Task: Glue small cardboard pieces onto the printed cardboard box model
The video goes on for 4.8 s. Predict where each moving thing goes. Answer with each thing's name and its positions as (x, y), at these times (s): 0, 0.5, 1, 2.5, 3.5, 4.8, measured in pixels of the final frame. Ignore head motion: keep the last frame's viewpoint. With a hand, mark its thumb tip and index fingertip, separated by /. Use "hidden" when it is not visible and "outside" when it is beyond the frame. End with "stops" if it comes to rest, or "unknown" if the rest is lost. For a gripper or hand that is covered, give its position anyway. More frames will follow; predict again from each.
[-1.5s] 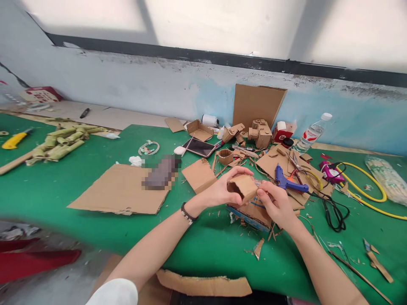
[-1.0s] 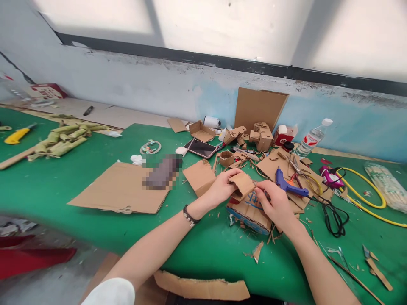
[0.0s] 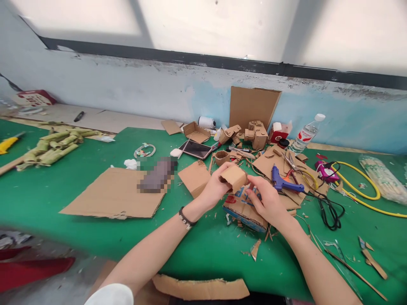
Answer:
small curved cardboard cup piece: (233, 178) (234, 183) (232, 187) (238, 191) (239, 196) (237, 193)
left hand: (242, 184)/(239, 169) (233, 187)/(243, 165) (228, 192)/(236, 177) (242, 191)/(245, 181) (244, 195)/(246, 185) (251, 213)/(243, 184)
right hand: (248, 189)/(243, 179) (250, 187)/(243, 186) (249, 190)/(242, 187) (251, 189)/(250, 197) (251, 189)/(248, 197) (237, 206)/(242, 182)

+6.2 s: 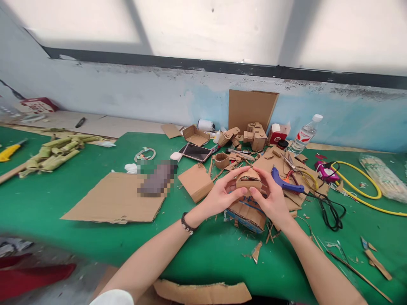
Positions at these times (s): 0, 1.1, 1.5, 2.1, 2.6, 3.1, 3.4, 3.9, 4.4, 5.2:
small curved cardboard cup piece: (249, 181) (244, 181) (245, 179) (245, 178) (243, 178) (241, 179) (239, 179) (241, 182) (242, 185) (247, 181)
left hand: (248, 190)/(250, 168) (249, 190)/(239, 172) (246, 187)/(240, 170) (244, 188)/(242, 168) (244, 185)/(240, 166) (248, 190)/(240, 168) (247, 191)/(235, 171) (247, 194)/(240, 171) (242, 195)/(246, 171) (242, 189)/(243, 167)
right hand: (249, 187)/(251, 169) (251, 188)/(264, 200) (251, 184)/(256, 192) (250, 187)/(259, 196) (246, 188)/(256, 195) (250, 188)/(247, 189) (248, 187)/(249, 179) (248, 187)/(245, 172) (249, 188)/(243, 175) (247, 190)/(251, 168)

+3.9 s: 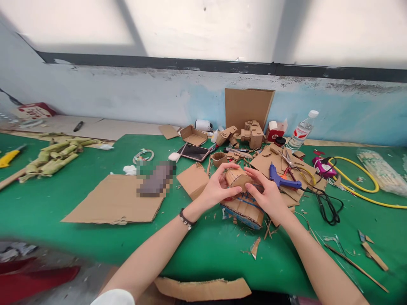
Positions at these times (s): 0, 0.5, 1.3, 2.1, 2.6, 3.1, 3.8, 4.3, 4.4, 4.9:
small curved cardboard cup piece: (238, 180) (238, 183) (244, 179) (236, 173) (227, 163) (226, 164) (242, 180) (256, 176) (252, 178) (242, 186)
long cardboard strip: (203, 290) (203, 290) (203, 290) (201, 288) (248, 244) (304, 165) (299, 174) stops
left hand: (243, 191)/(237, 169) (238, 193)/(242, 168) (238, 186)/(239, 165) (234, 178)/(232, 162) (223, 165)/(221, 155) (223, 165)/(221, 156) (243, 184)/(238, 170) (226, 166)/(236, 165) (228, 168)/(236, 166) (248, 200)/(249, 176)
right hand: (245, 184)/(242, 170) (245, 185)/(240, 173) (244, 187)/(247, 165) (203, 293)/(204, 280) (257, 244)/(244, 222) (306, 157)/(306, 150) (247, 192)/(243, 175) (260, 179)/(258, 162) (255, 183)/(253, 166) (250, 189)/(244, 179)

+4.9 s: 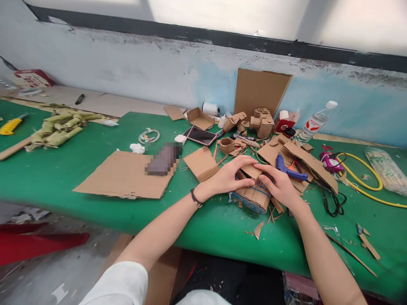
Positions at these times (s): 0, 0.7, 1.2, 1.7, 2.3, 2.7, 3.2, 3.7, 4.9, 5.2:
small curved cardboard cup piece: (251, 173) (251, 174) (249, 174) (258, 169) (276, 159) (269, 167) (262, 172) (258, 171) (261, 164) (259, 162)
blue-printed cardboard box model: (251, 195) (251, 195) (251, 195) (256, 190) (256, 180) (257, 182) (257, 184) (256, 185) (262, 183) (260, 180)
left hand: (256, 186)/(258, 163) (254, 194)/(258, 161) (237, 208)/(249, 161) (245, 206)/(253, 158) (249, 199)/(253, 153) (250, 201)/(255, 156) (251, 200)/(255, 157) (249, 201)/(255, 162) (253, 189)/(253, 163) (253, 186)/(252, 155)
right hand: (258, 177)/(252, 167) (260, 175)/(253, 168) (254, 180)/(252, 169) (256, 177)/(265, 161) (280, 166)/(285, 147) (268, 173)/(271, 162) (264, 179)/(254, 166) (259, 179)/(250, 165) (262, 184)/(263, 155) (258, 190)/(262, 156)

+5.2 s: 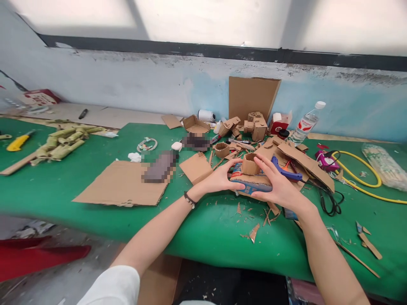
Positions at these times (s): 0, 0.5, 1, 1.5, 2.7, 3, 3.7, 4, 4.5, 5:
left hand: (246, 189)/(245, 158) (243, 204)/(244, 154) (241, 183)/(248, 156) (245, 183)/(251, 154) (248, 189)/(257, 167) (247, 188)/(256, 167) (247, 190)/(257, 168) (247, 189)/(256, 168) (246, 190)/(254, 166) (246, 192)/(254, 165)
right hand: (251, 193)/(253, 158) (254, 191)/(252, 162) (257, 192)/(256, 160) (258, 184)/(257, 155) (267, 169)/(256, 157) (266, 169)/(255, 157) (266, 169)/(255, 159) stops

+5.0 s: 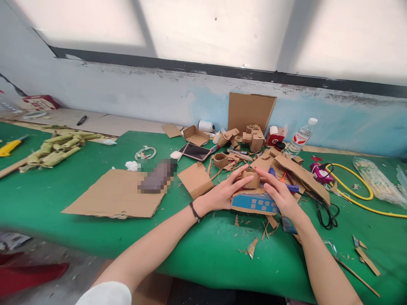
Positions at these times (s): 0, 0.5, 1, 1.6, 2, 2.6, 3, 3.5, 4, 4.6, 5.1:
left hand: (245, 204)/(252, 177) (245, 203)/(252, 180) (245, 205)/(255, 187) (244, 203)/(253, 182) (246, 203)/(246, 170) (246, 201)/(246, 167) (248, 209)/(245, 166) stops
right hand: (263, 184)/(255, 169) (263, 186)/(256, 175) (263, 186)/(255, 174) (264, 182)/(255, 169) (265, 182)/(256, 171) (267, 179)/(257, 169) (284, 172)/(257, 170) (278, 173)/(258, 173) stops

